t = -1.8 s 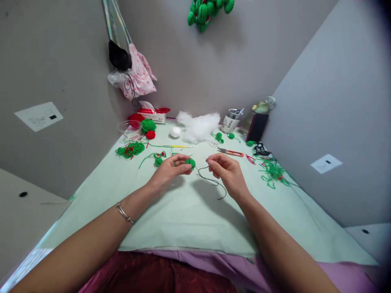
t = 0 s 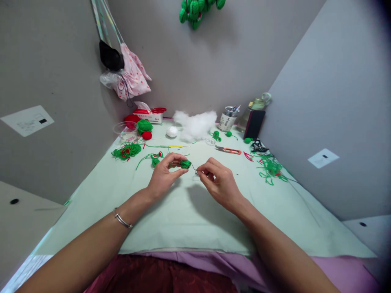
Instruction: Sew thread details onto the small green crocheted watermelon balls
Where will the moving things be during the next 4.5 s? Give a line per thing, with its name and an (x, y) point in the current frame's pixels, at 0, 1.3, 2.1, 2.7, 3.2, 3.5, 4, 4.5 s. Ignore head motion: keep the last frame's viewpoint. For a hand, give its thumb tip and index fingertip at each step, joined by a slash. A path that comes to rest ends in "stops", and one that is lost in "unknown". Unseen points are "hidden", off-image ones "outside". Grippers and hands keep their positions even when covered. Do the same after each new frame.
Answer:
left hand: (188, 169)/(187, 160) (191, 170)/(187, 163) (190, 168)/(185, 162) (193, 172)/(189, 167) (192, 171)/(189, 167) (189, 167)/(188, 166) (185, 158)/(186, 162) (184, 161)/(183, 161)
right hand: (202, 173)/(199, 176) (193, 172)/(193, 175) (190, 175)/(193, 176) (193, 168)/(194, 169) unknown

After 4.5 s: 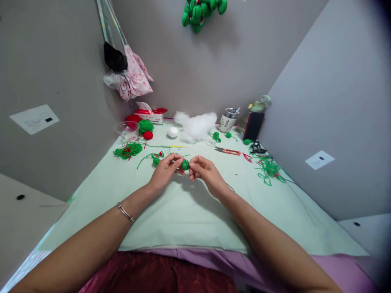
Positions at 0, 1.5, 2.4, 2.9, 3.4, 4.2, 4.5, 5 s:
needle with black thread: (190, 168) (195, 176) (192, 173) (192, 174) (189, 174) (203, 166) (202, 172) (201, 179)
right hand: (189, 163)/(192, 166) (194, 165)/(192, 164) (191, 169)/(188, 169) (192, 168)/(187, 168) (190, 167)/(189, 168) (236, 137)/(232, 146) unknown

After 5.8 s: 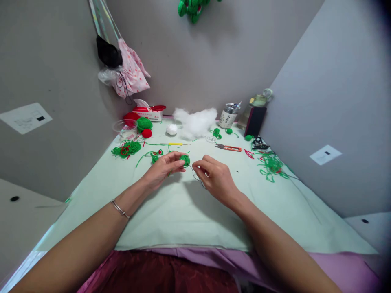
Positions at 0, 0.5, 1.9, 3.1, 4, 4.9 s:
small green crocheted ball: (185, 161) (184, 161) (186, 162) (189, 168) stops
left hand: (185, 161)/(187, 156) (186, 163)/(187, 157) (189, 166)/(187, 158) (190, 173)/(192, 164) stops

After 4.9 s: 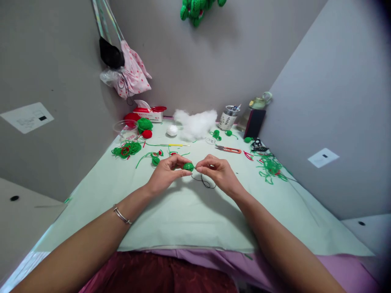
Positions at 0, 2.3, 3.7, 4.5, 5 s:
needle with black thread: (203, 178) (238, 174) (198, 181) (192, 182) (194, 185)
left hand: (193, 173)/(190, 164) (187, 167)/(186, 161) (190, 171)/(191, 162) (192, 171)/(191, 163) (193, 176)/(192, 172)
right hand: (197, 168)/(196, 169) (287, 125)/(279, 128) (197, 170)/(194, 172) (195, 169)/(195, 169) (194, 166)/(192, 169)

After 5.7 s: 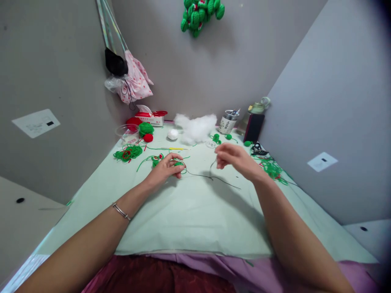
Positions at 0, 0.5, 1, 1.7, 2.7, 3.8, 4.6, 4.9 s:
small green crocheted ball: (179, 165) (186, 168) (181, 165) (187, 170) (191, 174) (187, 171) (180, 164) (170, 157)
needle with black thread: (211, 173) (210, 175) (210, 175) (196, 172) (207, 175) (194, 167) (205, 171) (197, 168)
red-handled thread snips: (227, 153) (226, 152) (226, 153) (202, 160) (213, 153) (199, 170) (201, 194) (201, 194)
left hand: (186, 166)/(183, 161) (187, 168)/(193, 164) (185, 167)/(181, 162) (189, 170)/(186, 167) (192, 177)/(196, 170) (191, 174)/(192, 160) (184, 167)/(186, 153) (174, 161)/(174, 147)
right hand: (218, 151)/(216, 153) (233, 155)/(229, 153) (229, 155)/(224, 151) (194, 163)/(191, 165) (205, 155)/(201, 158) (200, 169)/(198, 180) (220, 168)/(218, 172) (216, 166)/(214, 168)

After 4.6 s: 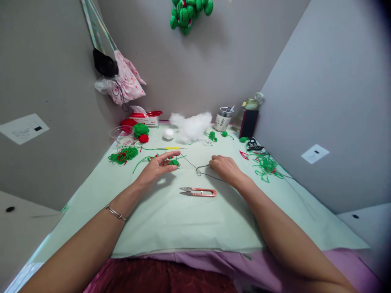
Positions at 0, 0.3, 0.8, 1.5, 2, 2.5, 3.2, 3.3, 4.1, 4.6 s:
small green crocheted ball: (173, 164) (163, 157) (137, 166) stops
needle with black thread: (200, 169) (192, 167) (200, 140) (210, 160) (193, 170) (184, 170) (179, 165) (178, 168) (185, 176) (190, 172)
left hand: (179, 167)/(180, 153) (169, 160)/(169, 147) (144, 144)/(147, 142) (167, 156)/(166, 148) (181, 169)/(181, 165) (184, 170)/(183, 163) (176, 161)/(177, 161) (176, 160)/(178, 161) (182, 167)/(177, 169) (186, 173)/(184, 176)
right hand: (215, 165)/(214, 170) (211, 164)/(210, 166) (250, 130)/(252, 133) (247, 133)/(250, 135) (187, 156)/(188, 158) (182, 162)/(183, 167) (183, 166)/(182, 169) (180, 170)/(179, 173) (183, 168)/(184, 172) (190, 160)/(191, 164)

